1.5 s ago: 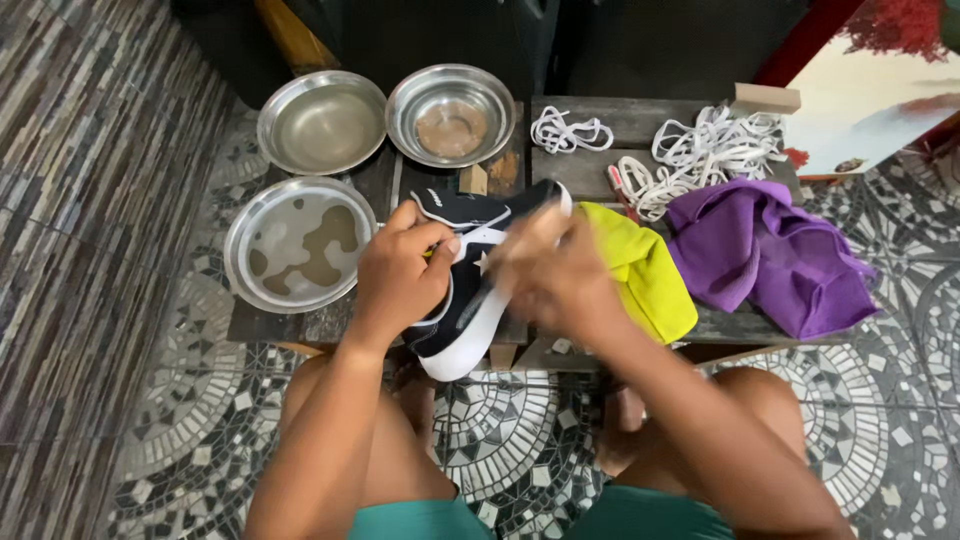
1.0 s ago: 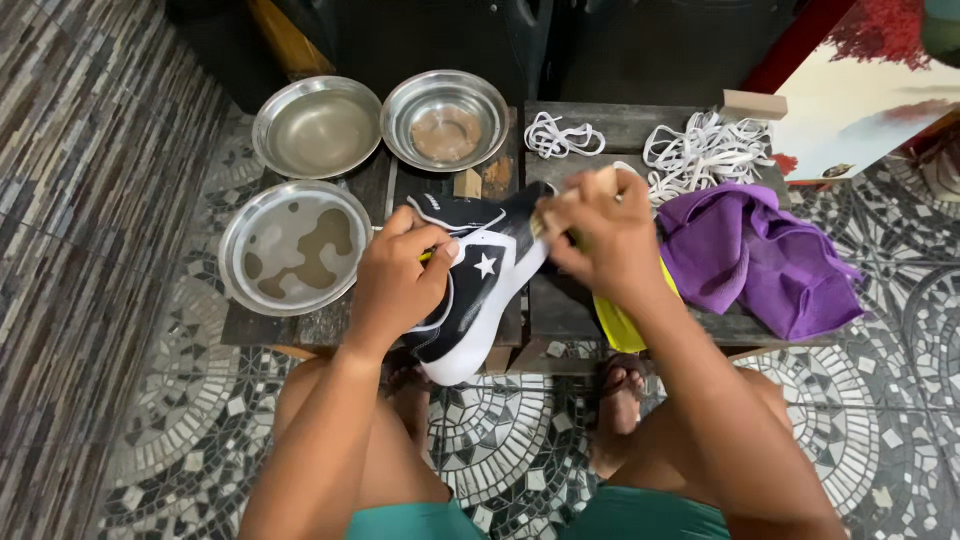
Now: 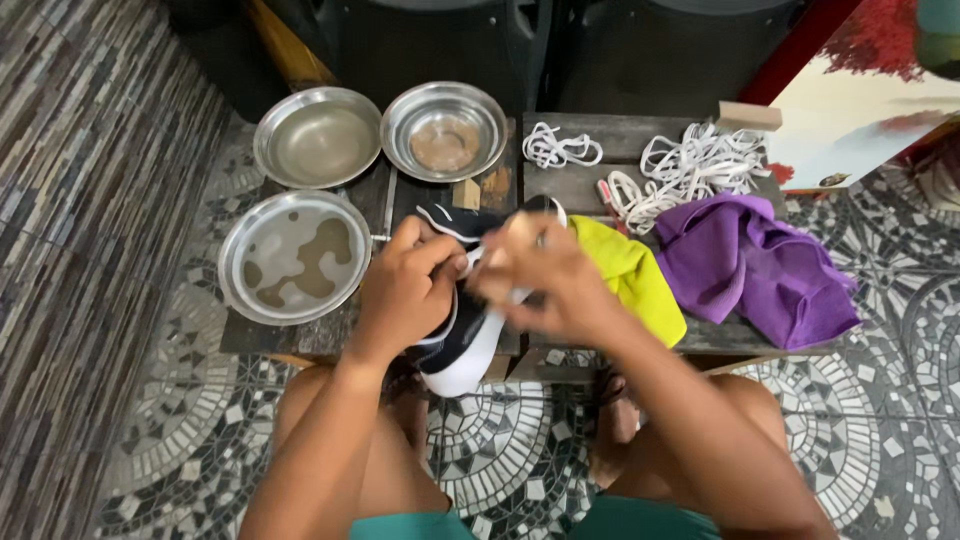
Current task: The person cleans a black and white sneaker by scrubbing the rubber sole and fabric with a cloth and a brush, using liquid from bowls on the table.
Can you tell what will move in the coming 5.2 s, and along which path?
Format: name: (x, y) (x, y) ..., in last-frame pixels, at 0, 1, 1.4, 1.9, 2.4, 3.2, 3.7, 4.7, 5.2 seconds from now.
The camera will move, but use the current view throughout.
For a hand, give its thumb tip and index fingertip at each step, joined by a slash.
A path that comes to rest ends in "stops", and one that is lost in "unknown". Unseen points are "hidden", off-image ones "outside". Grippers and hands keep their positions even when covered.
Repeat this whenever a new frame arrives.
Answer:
wooden scrub brush: (507, 249) (499, 245) (494, 251) (546, 197) (493, 260) (515, 240) (553, 201) (520, 250) (550, 206)
right hand: (501, 275)/(503, 254) (488, 284)/(481, 261) (493, 275)/(484, 256) (515, 236)/(511, 211) (481, 296)/(472, 269) (486, 273)/(486, 254) (518, 244)/(516, 224) (497, 289)/(490, 269) (511, 248)/(508, 222)

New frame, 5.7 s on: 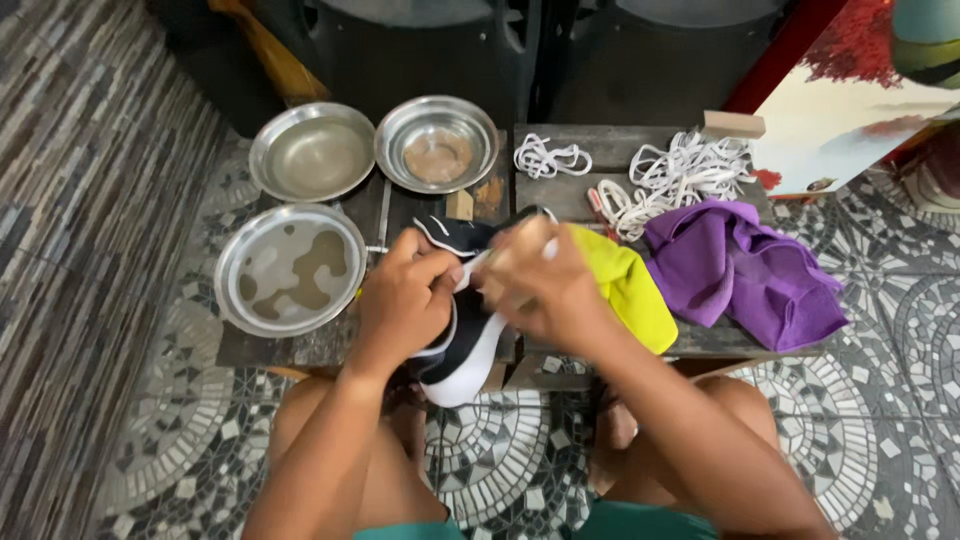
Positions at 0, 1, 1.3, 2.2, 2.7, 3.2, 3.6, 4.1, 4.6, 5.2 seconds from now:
black and white sneaker: (471, 307) (477, 297) (472, 295) (480, 296) (479, 294) (480, 303) (471, 310) (479, 294) stops
wooden scrub brush: (518, 255) (541, 250) (521, 267) (554, 229) (573, 205) (513, 235) (489, 255) (529, 215) (540, 204) (525, 208)
right hand: (488, 294)/(490, 282) (520, 289)/(512, 268) (503, 296)/(498, 277) (527, 270)/(530, 254) (538, 247)/(537, 223) (488, 287)/(479, 266) (485, 277)/(473, 252) (515, 261)/(504, 235) (512, 252)/(503, 233) (507, 257)/(496, 226)

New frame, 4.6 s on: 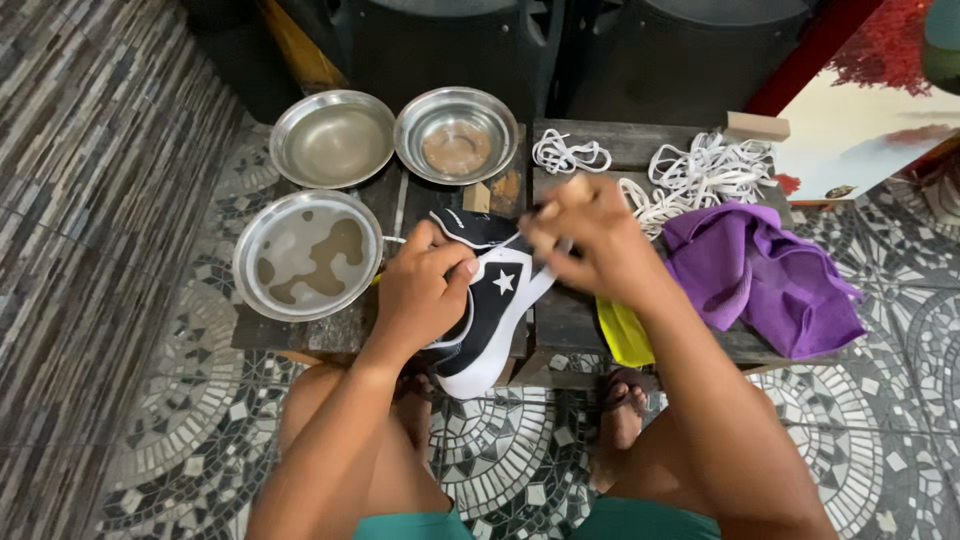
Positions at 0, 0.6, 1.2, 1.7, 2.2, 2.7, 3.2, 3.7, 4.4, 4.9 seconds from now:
black and white sneaker: (494, 295) (497, 293) (473, 300) (485, 297) (491, 295) (482, 296) (490, 294) (493, 291) (484, 285) (481, 284)
wooden scrub brush: (558, 207) (546, 210) (511, 275) (533, 260) (573, 231) (522, 289) (563, 248) (583, 223) (597, 218) (564, 242)
left hand: (473, 265)/(468, 272) (477, 270)/(472, 277) (469, 261)/(467, 272) (471, 264)/(466, 272) (469, 263)/(466, 273) (465, 260)/(462, 270) (468, 263)/(463, 272) (468, 263)/(463, 272) (450, 255)/(447, 262) (446, 253)/(443, 261)
right hand: (529, 254)/(521, 234) (523, 258)/(514, 227) (495, 303)/(487, 292) (507, 308)/(498, 288) (527, 283)/(523, 259) (493, 332)/(489, 313) (544, 268)/(539, 248) (542, 262)/(541, 248) (576, 253)/(601, 169) (553, 274)/(557, 182)

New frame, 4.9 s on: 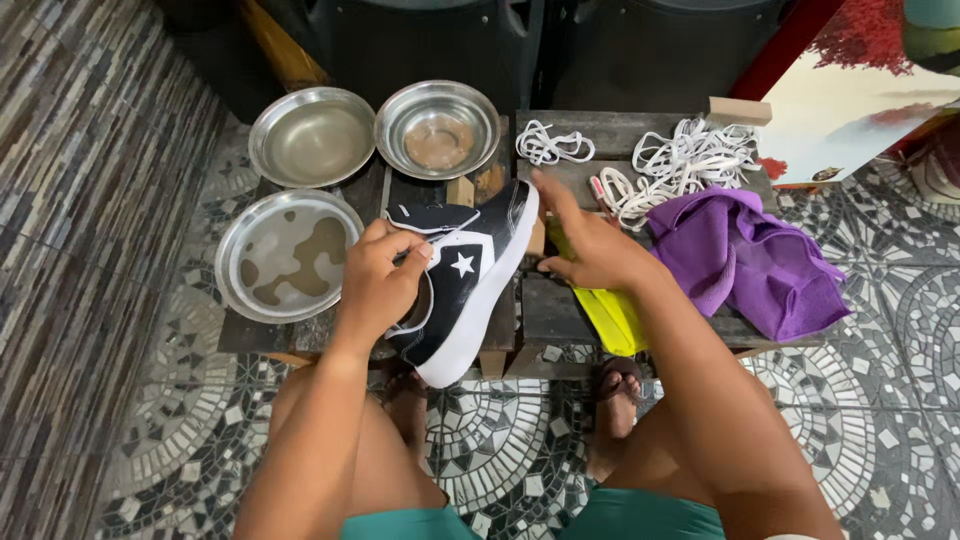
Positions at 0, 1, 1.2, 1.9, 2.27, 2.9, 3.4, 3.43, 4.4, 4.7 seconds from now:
black and white sneaker: (465, 279) (460, 280) (453, 278) (470, 231) stops
yellow cloth: (610, 307) (619, 269) (608, 276) (554, 281) (511, 292) (499, 294) (495, 330) (495, 330) (514, 273) (507, 258)
left hand: (429, 250)/(427, 258) (431, 251)/(424, 258) (430, 252)/(414, 255) (489, 273)/(465, 222) (489, 263)/(487, 236) (436, 235)/(451, 219) (484, 274)/(503, 257) (486, 277)/(506, 260) (470, 260)/(465, 241) (463, 282)/(450, 235)
right hand: (538, 266)/(537, 173) (617, 216)/(621, 228) (618, 205)/(613, 218) (592, 212)/(573, 232) (572, 215)/(532, 220) (565, 249)/(555, 244) (543, 329)/(521, 279) (540, 336)/(516, 283) (562, 244)/(558, 219) (562, 257)/(563, 207)

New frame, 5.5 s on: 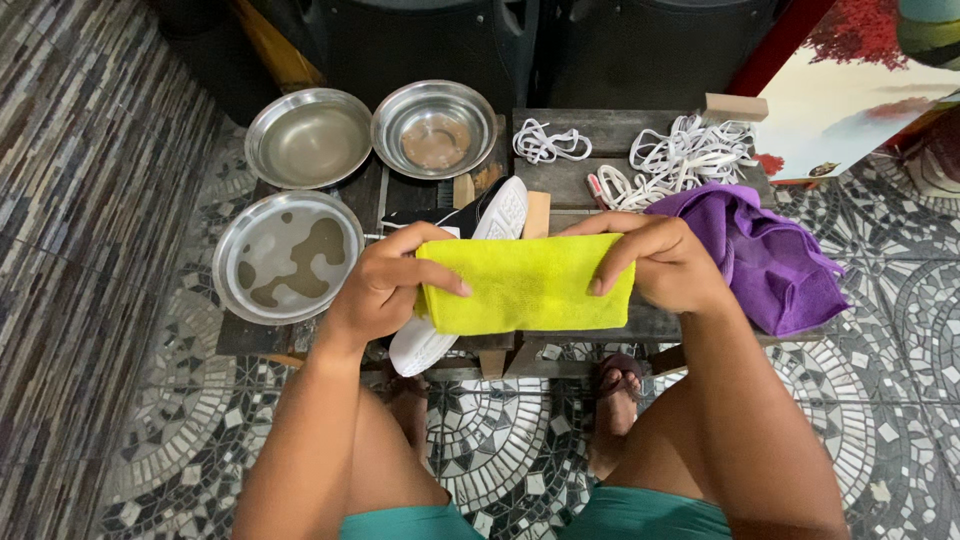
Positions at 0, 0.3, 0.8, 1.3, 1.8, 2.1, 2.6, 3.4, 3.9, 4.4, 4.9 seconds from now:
yellow cloth: (525, 283) (520, 286) (515, 285) (507, 311) (506, 263) (507, 257) (504, 237) (515, 278) (502, 281) (515, 277) (497, 265)
left hand: (430, 258)/(461, 289) (423, 256)/(440, 298) (457, 305)/(444, 277) (462, 296)/(452, 191) (482, 257)/(433, 203) (511, 310)/(488, 212) (486, 291)/(487, 221) (495, 298)/(472, 225) (434, 252)/(472, 210) (507, 303)/(502, 271) (495, 274)/(478, 230)
right hand: (594, 266)/(594, 294) (610, 262)/(586, 296) (591, 296)/(581, 286) (522, 333)/(513, 312) (518, 290)/(563, 179) (518, 318)/(530, 204) (523, 287)/(524, 232) (534, 279)/(550, 217) (571, 257)/(544, 210) (534, 245)/(535, 246) (553, 287)/(547, 214)

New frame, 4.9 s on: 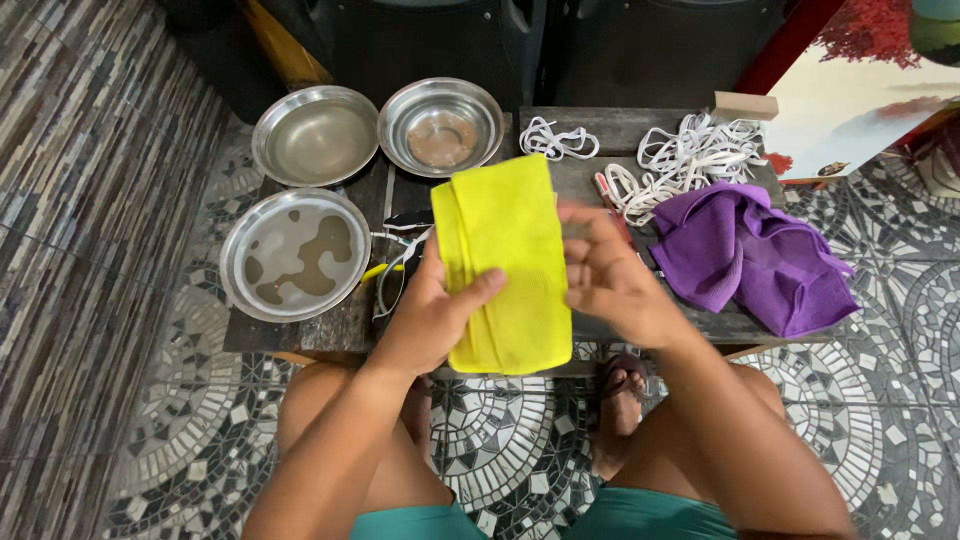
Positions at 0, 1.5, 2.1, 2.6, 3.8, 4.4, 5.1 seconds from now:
black and white sneaker: (415, 255) (415, 255) (415, 255) (415, 255) (454, 273) (453, 282) (461, 328)
yellow cloth: (504, 266) (513, 311) (519, 293) (519, 300) (576, 249) (583, 222) (506, 291)
left hand: (503, 274)/(485, 230) (499, 278)/(506, 246) (499, 316)/(495, 247) (503, 324)/(514, 270) (440, 242)/(412, 246) (427, 225)/(430, 247) (449, 243)/(495, 265)
right hand: (561, 288)/(555, 214) (558, 376)/(511, 364) (537, 321)/(542, 298) (536, 307)/(553, 282) (572, 276)/(563, 250) (578, 223)/(579, 204) (505, 311)/(487, 308)

